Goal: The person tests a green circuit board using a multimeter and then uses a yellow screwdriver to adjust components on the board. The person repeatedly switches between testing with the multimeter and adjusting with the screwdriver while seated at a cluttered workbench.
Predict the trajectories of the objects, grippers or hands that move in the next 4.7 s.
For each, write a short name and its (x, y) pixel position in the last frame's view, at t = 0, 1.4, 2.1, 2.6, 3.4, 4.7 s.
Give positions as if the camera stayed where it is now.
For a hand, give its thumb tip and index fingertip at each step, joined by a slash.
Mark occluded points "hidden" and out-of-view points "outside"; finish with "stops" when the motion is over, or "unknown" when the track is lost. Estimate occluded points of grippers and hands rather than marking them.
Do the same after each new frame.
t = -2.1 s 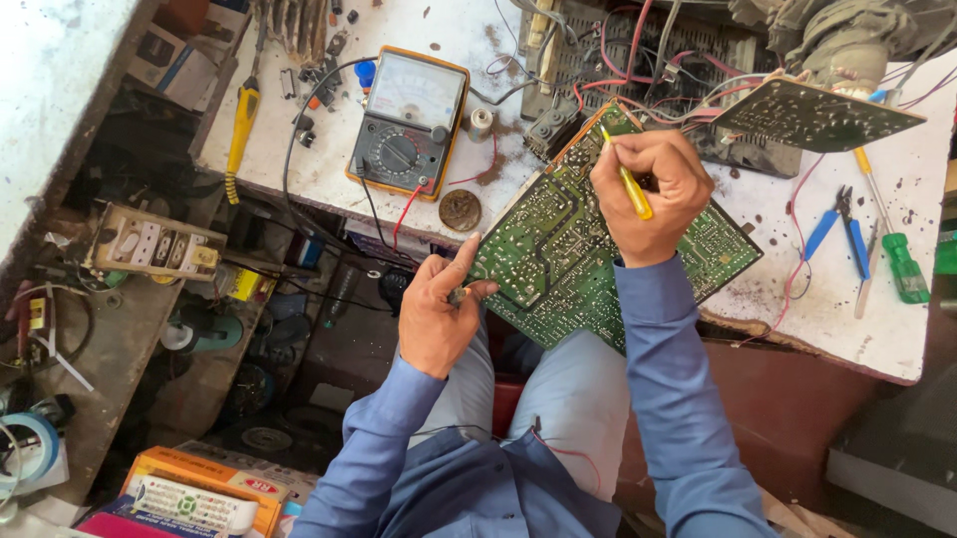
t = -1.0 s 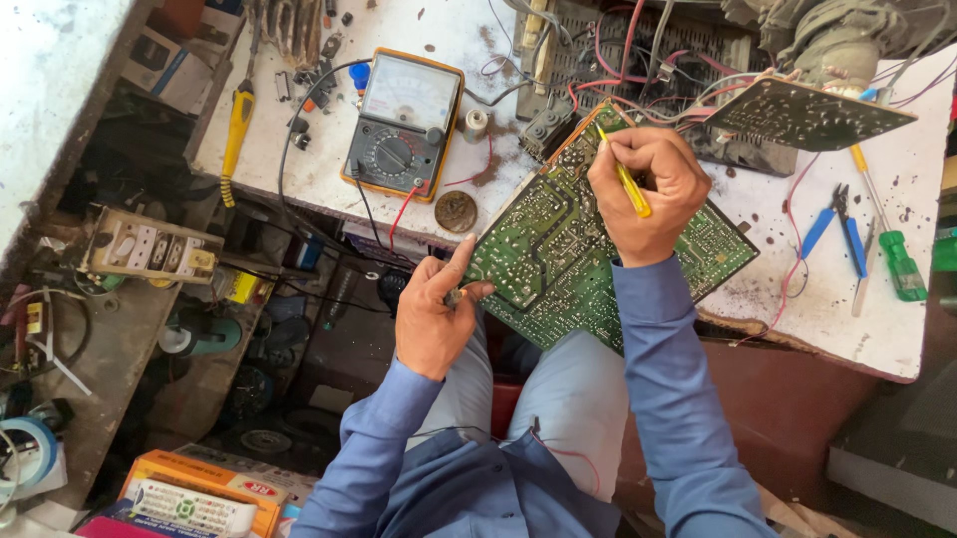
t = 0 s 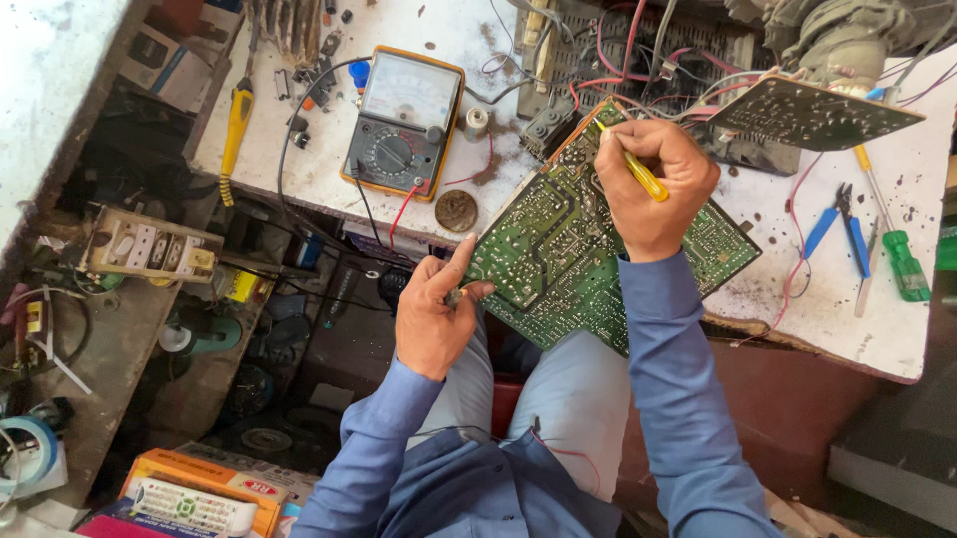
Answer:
small yellow screwdriver: (639, 169) (639, 166) (636, 176) (781, 279) (633, 347) (675, 200)
orange toothbrush: hidden hidden hidden hidden (468, 377) (645, 148)
left hand: (468, 293)/(472, 236) (467, 292)/(471, 236) (469, 292)/(469, 238) (486, 275)/(476, 225) (419, 309)/(451, 291) (523, 284)/(486, 214)
right hand: (609, 135)/(627, 153) (610, 134)/(623, 149) (613, 139)/(628, 158) (758, 233)/(771, 227) (612, 338)/(592, 347) (641, 174)/(654, 202)

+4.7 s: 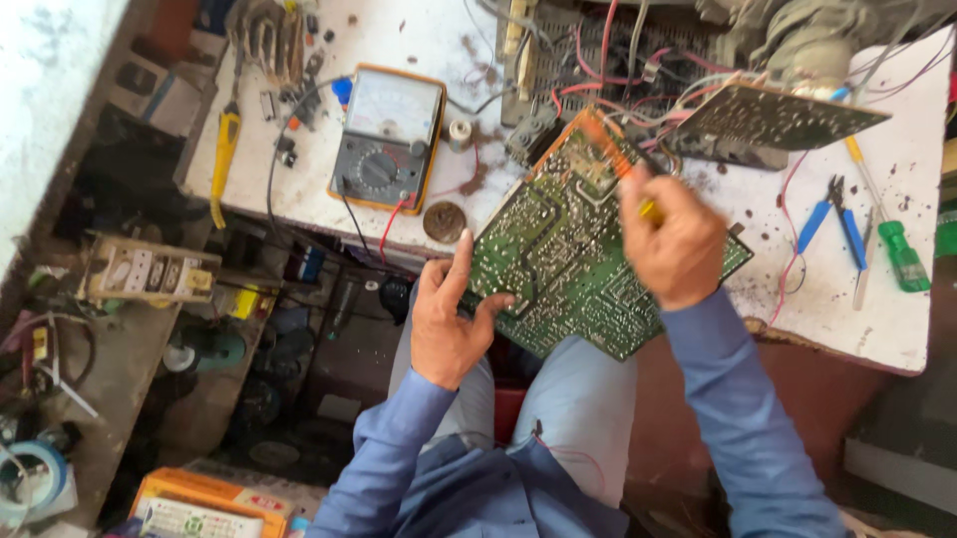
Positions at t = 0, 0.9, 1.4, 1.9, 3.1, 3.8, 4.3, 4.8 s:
small yellow screwdriver: (650, 212) (580, 286) (888, 289) (875, 352) (789, 371) (800, 339) (780, 315) (758, 288)
orange toothbrush: (619, 161) (549, 234) (874, 245) (846, 261) stops
thin black wire: (455, 441) (455, 441) (455, 441) (455, 441) (455, 441) hidden hidden (508, 441)
left hand: (507, 300)/(466, 233) (510, 297)/(467, 226) (502, 305)/(441, 247) (487, 344)/(480, 333) (360, 302)/(319, 281) (380, 298)/(360, 281) (416, 337)/(412, 323) (483, 442)/(485, 427)
right hand: (615, 187)/(630, 214) (581, 240)/(593, 257) (867, 276)/(866, 272) (917, 318)/(889, 333) (809, 342)/(772, 338) (793, 315)/(789, 314) (844, 284)/(847, 263) (825, 320)/(831, 299)

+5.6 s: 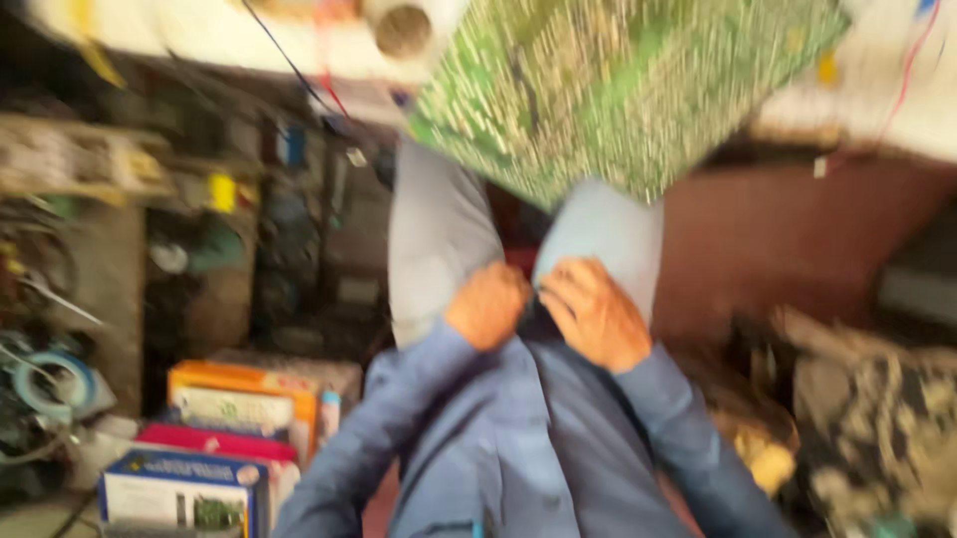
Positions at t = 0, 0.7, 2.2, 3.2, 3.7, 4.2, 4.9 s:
yellow soldering iron: (81, 18) (81, 18) (81, 18) (81, 18) (81, 18) outside (570, 100)
thin black wire: (534, 291) (427, 280) (509, 236) (422, 230) outside outside outside
left hand: (518, 301)/(522, 293) (307, 289)/(300, 285) (510, 238)/(505, 229) (414, 240)/(414, 222) outside (13, 239)/(5, 215) outside
right hand: (548, 300)/(546, 279) (556, 273)/(551, 268) (529, 245)/(529, 229) (476, 203)/(469, 189) (175, 92)/(105, 37) (148, 42)/(134, 16) (610, 116)/(607, 96)

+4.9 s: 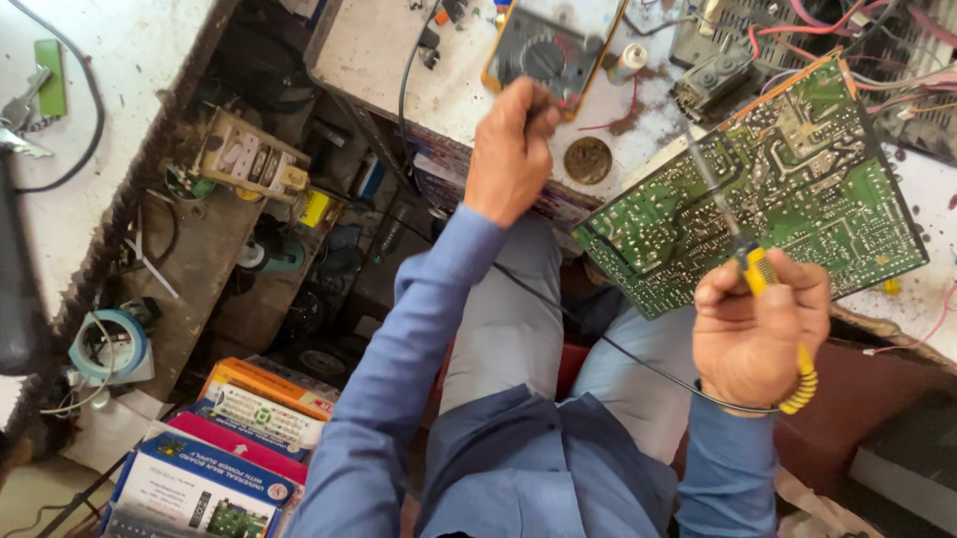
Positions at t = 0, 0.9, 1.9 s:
yellow soldering iron: (755, 271) (732, 265) (631, 244)
thin black wire: (565, 106) hidden (540, 151)
left hand: (547, 111)/(541, 105) (555, 186)/(550, 128) (531, 166)/(537, 153)
right hand: (783, 292)/(775, 273) (739, 271)/(741, 256) (628, 233)/(629, 225)

